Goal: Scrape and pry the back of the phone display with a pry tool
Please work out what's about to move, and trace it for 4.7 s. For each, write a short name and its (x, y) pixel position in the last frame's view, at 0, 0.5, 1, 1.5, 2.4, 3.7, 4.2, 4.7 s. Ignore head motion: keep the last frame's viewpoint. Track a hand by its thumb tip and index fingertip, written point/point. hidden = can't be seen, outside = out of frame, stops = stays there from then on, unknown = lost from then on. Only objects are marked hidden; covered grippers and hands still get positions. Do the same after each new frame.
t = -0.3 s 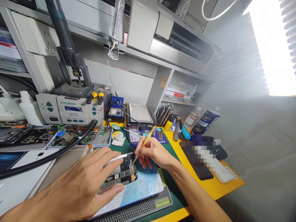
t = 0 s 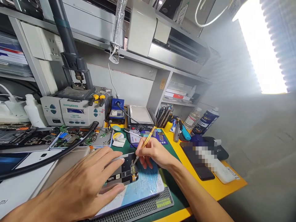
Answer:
right hand: (134, 156)/(140, 153) (129, 161)/(139, 155) (132, 160)/(140, 154) (131, 160)/(140, 154) (128, 160)/(139, 154) (128, 161)/(138, 155) (133, 151)/(143, 147) (128, 157)/(132, 148)

